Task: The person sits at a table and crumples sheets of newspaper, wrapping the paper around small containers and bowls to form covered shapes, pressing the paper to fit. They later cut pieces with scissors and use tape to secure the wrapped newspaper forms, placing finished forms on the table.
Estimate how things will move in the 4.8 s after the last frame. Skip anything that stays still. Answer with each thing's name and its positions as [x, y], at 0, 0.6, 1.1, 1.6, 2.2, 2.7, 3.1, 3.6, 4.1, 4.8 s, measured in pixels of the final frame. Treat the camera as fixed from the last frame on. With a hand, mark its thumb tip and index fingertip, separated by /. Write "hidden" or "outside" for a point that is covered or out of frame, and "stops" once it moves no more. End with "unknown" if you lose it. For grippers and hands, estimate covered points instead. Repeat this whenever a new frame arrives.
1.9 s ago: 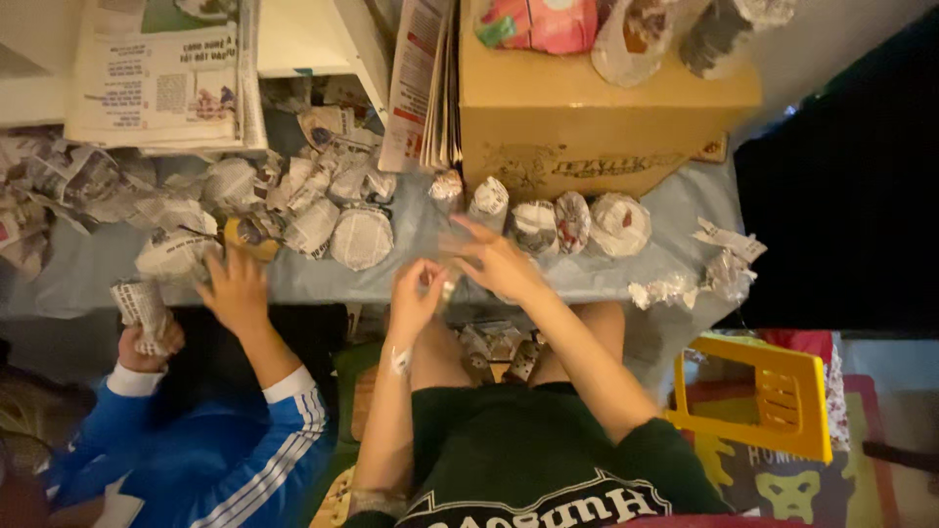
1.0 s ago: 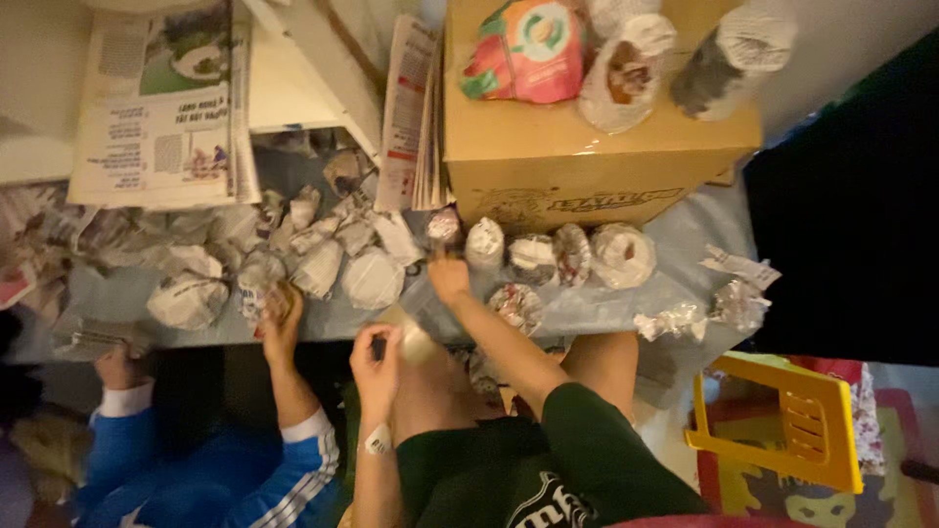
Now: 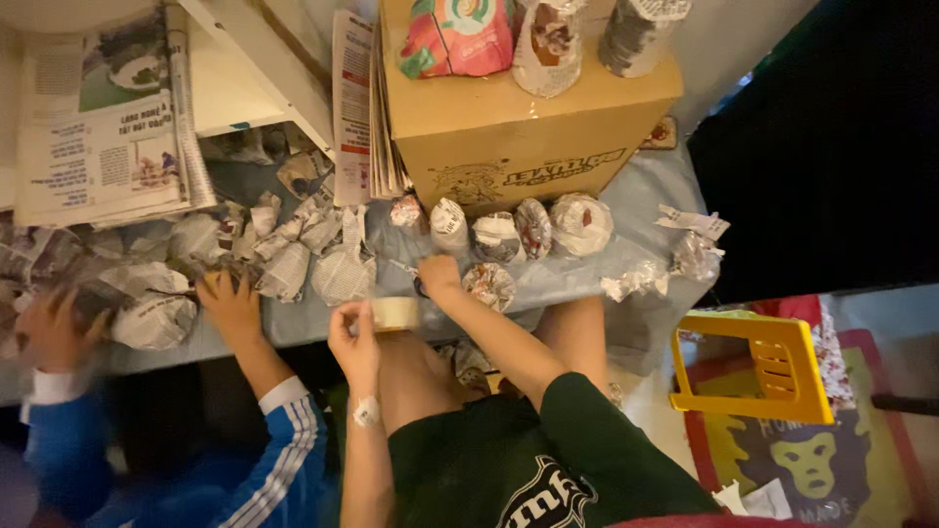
roll of clear tape: [393, 312] [406, 314] [441, 310] [458, 306] [451, 303] [456, 300] [466, 303] [513, 323] [606, 302] [637, 310]
black-handled scissors: [415, 277] [527, 304] [521, 296] [689, 247] [559, 336] [478, 372] [503, 308] [541, 317] [636, 318] [644, 324]
small round newspaper-wrapped bowl with orange print: [489, 286] [489, 286] [487, 293] [642, 237] stops
left hand: [366, 306]/[363, 308] [395, 299]/[391, 299] [417, 292]/[413, 292] [441, 283]/[438, 284] [430, 292]/[431, 288] [441, 297]/[442, 284] [451, 305]/[454, 300] [465, 318]/[467, 324] [483, 324]/[489, 324] [458, 313]/[465, 312]
right hand: [422, 265]/[422, 264] [503, 299]/[531, 291] [513, 298]/[527, 281] [668, 246]/[688, 243] [556, 334]/[558, 322] [485, 378]/[456, 383] [479, 320]/[499, 292] [527, 317]/[544, 292] [622, 298]/[644, 300] [648, 314]/[654, 299]

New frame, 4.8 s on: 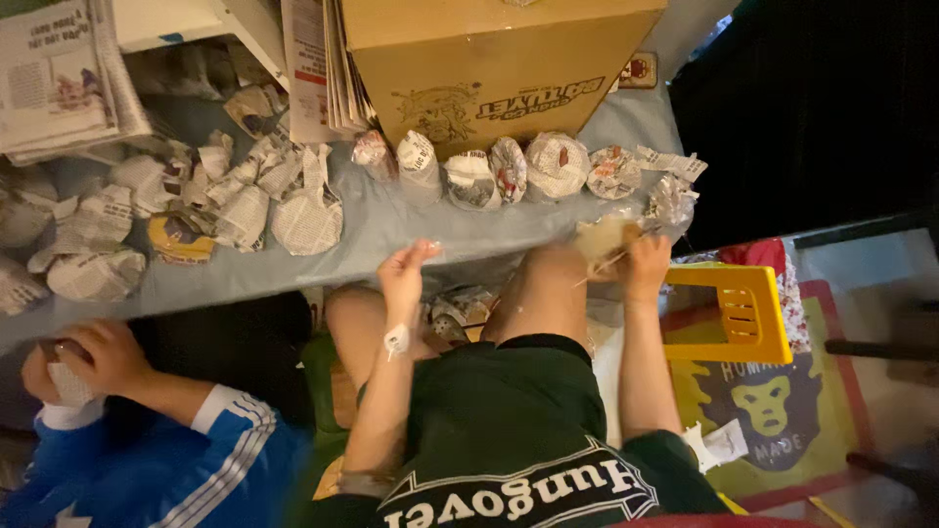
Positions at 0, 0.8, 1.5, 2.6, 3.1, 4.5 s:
roll of clear tape: [606, 243] [567, 216] [613, 223] [580, 222] [588, 220] [588, 220]
black-handled scissors: [613, 258] [602, 226] [630, 221] [597, 202] [561, 291] [415, 299]
left hand: [425, 248]/[433, 248] [387, 268]/[397, 265] [375, 258]/[383, 257] [350, 284]/[359, 282] [349, 278]/[360, 276] [325, 274]/[330, 275]
right hand: [617, 248]/[624, 232] [580, 216]/[609, 210] [626, 232]/[629, 211] [602, 211]/[599, 185] [549, 274]/[559, 253] [405, 312]/[412, 319]

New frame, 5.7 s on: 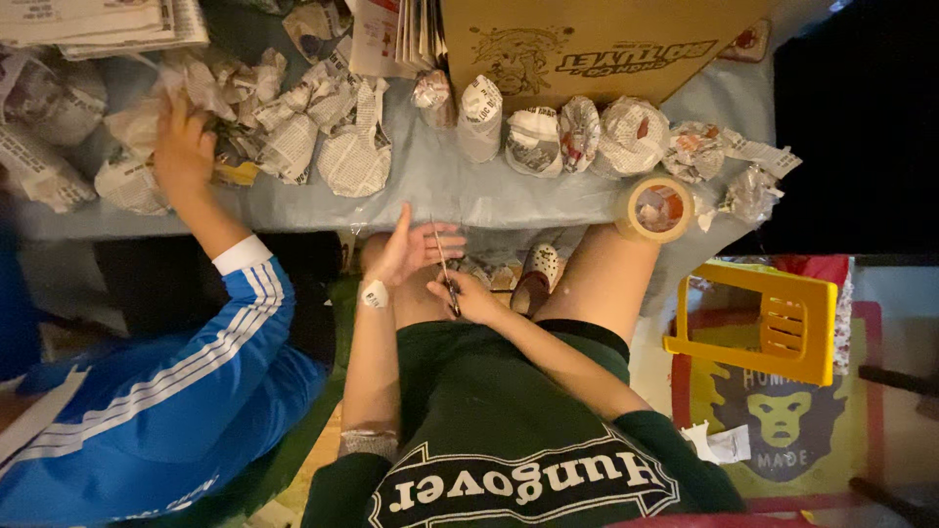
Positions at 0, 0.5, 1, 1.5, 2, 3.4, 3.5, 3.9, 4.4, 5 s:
black-handled scissors: [445, 273] [464, 284] [448, 277] [453, 272] [460, 268] [460, 291] [465, 289] [480, 266] stops
left hand: [406, 209]/[450, 230] [433, 233]/[437, 212] [422, 250]/[414, 209] [424, 258]/[414, 212] [402, 242]/[380, 211] [456, 225]/[459, 216] [456, 227]/[458, 215] [452, 236]/[455, 220] [429, 226]/[421, 219] [434, 211]/[440, 224]
right hand: [430, 285]/[440, 294] [456, 306]/[459, 310] [437, 293]/[441, 302] [442, 285]/[449, 298] [445, 282]/[455, 293] [448, 312]/[471, 325] [455, 308]/[466, 313] [466, 271]/[473, 290] stops

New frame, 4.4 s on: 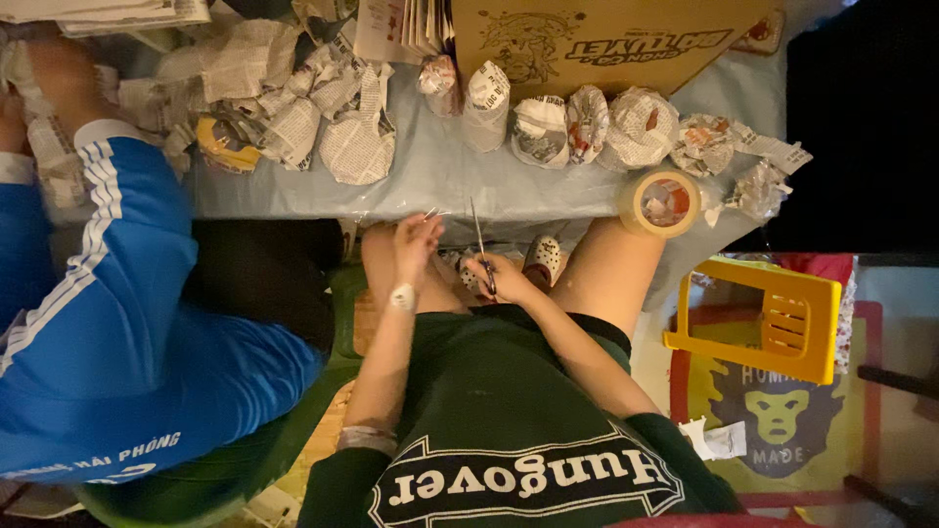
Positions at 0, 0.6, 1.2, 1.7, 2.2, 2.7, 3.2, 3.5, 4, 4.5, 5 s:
black-handled scissors: [483, 254] [479, 255] [479, 272] [511, 253] [511, 253] [515, 252] [511, 266] [515, 282] [541, 254] [549, 258] [544, 264]
left hand: [432, 215]/[424, 208] [436, 201]/[443, 214] [464, 211]/[482, 217] [478, 218]/[483, 214] [480, 227]/[483, 223] [473, 209]/[479, 215] [486, 217]/[524, 239] [504, 216]/[518, 220] [514, 222]/[520, 222] [505, 238]/[509, 232] [502, 215]/[506, 222]
right hand: [468, 261]/[471, 275] [466, 264]/[472, 277] [459, 279]/[473, 292] [498, 261]/[502, 280] [499, 265]/[501, 275] [500, 260]/[503, 271] [498, 272]/[502, 274] [501, 294]/[509, 310] [530, 260]/[535, 287] [538, 265]/[547, 293] [530, 272]/[528, 289]

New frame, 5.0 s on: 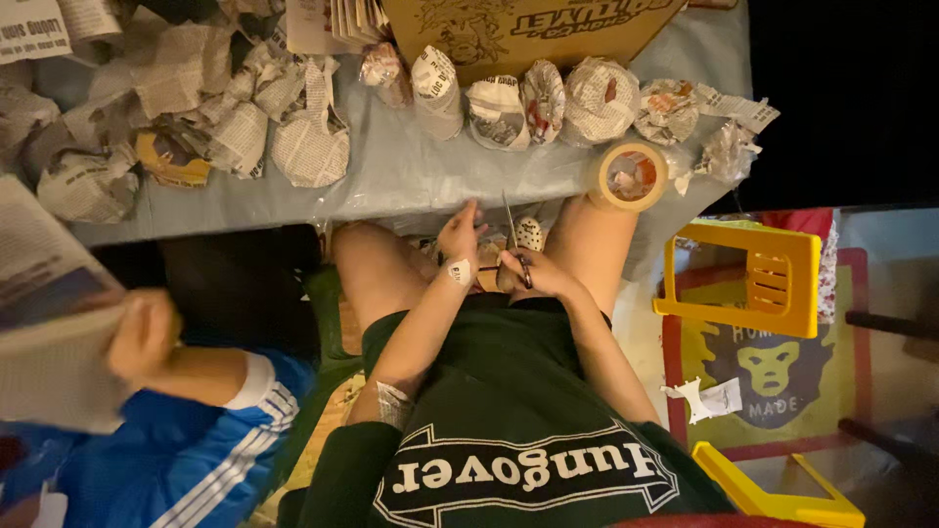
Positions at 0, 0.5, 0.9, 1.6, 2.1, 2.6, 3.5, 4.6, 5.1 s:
roll of clear tape: [628, 175] [628, 175] [628, 175] [628, 175] [628, 175] [627, 179] [700, 192] [632, 170] [659, 167]
black-handled scissors: [516, 245] [524, 246] [607, 222] [609, 227] [581, 226] [596, 232] [740, 196] [658, 152] [510, 290]
left hand: [469, 200]/[476, 206] [513, 222]/[522, 240] [549, 209]/[551, 215] [537, 218]/[515, 206] [520, 233]/[528, 227] [533, 232]/[519, 208] [491, 227]/[481, 194] [430, 214]/[412, 183] [430, 216]/[411, 187]
right hand: [503, 255]/[504, 272] [515, 255]/[509, 264] [595, 235]/[582, 247] [588, 225]/[583, 231] [563, 214]/[581, 217] [581, 229]/[608, 226] [742, 194]/[760, 181] [655, 163]/[672, 135] [523, 307]/[498, 312]

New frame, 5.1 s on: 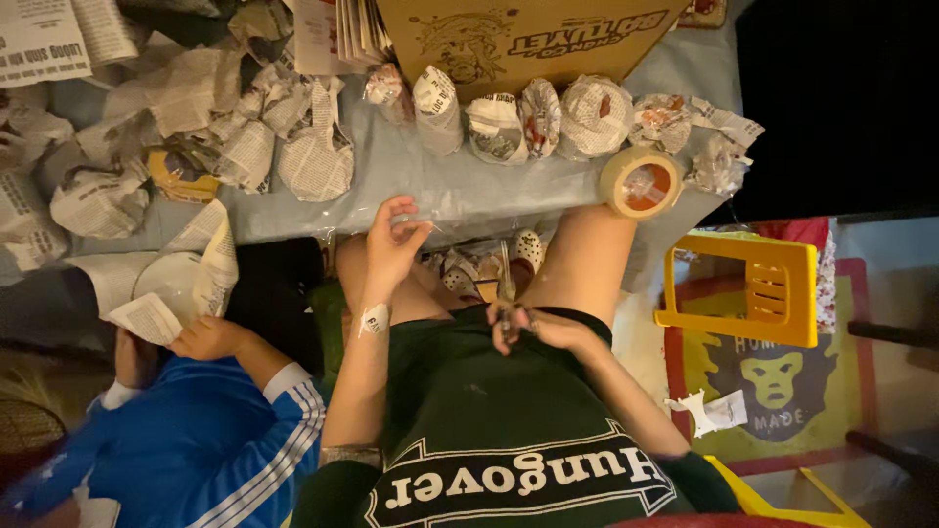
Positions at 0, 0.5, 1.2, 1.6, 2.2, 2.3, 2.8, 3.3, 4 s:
black-handled scissors: [508, 301] [465, 265] [472, 254] [477, 246] [483, 254] [487, 260] [579, 265] [550, 269] [483, 252]
left hand: [428, 229]/[410, 201] [431, 233]/[413, 203] [311, 132]/[279, 84] outside outside outside [532, 233]/[519, 231] [500, 207]/[500, 209] [458, 210]/[462, 209]
right hand: [520, 317]/[495, 323] [458, 279]/[459, 288] [466, 272]/[470, 281] [468, 261]/[469, 271] [472, 264]/[473, 273] [476, 268]/[476, 276] [568, 279]/[557, 280] [537, 283]/[532, 288] [482, 269]/[468, 272]

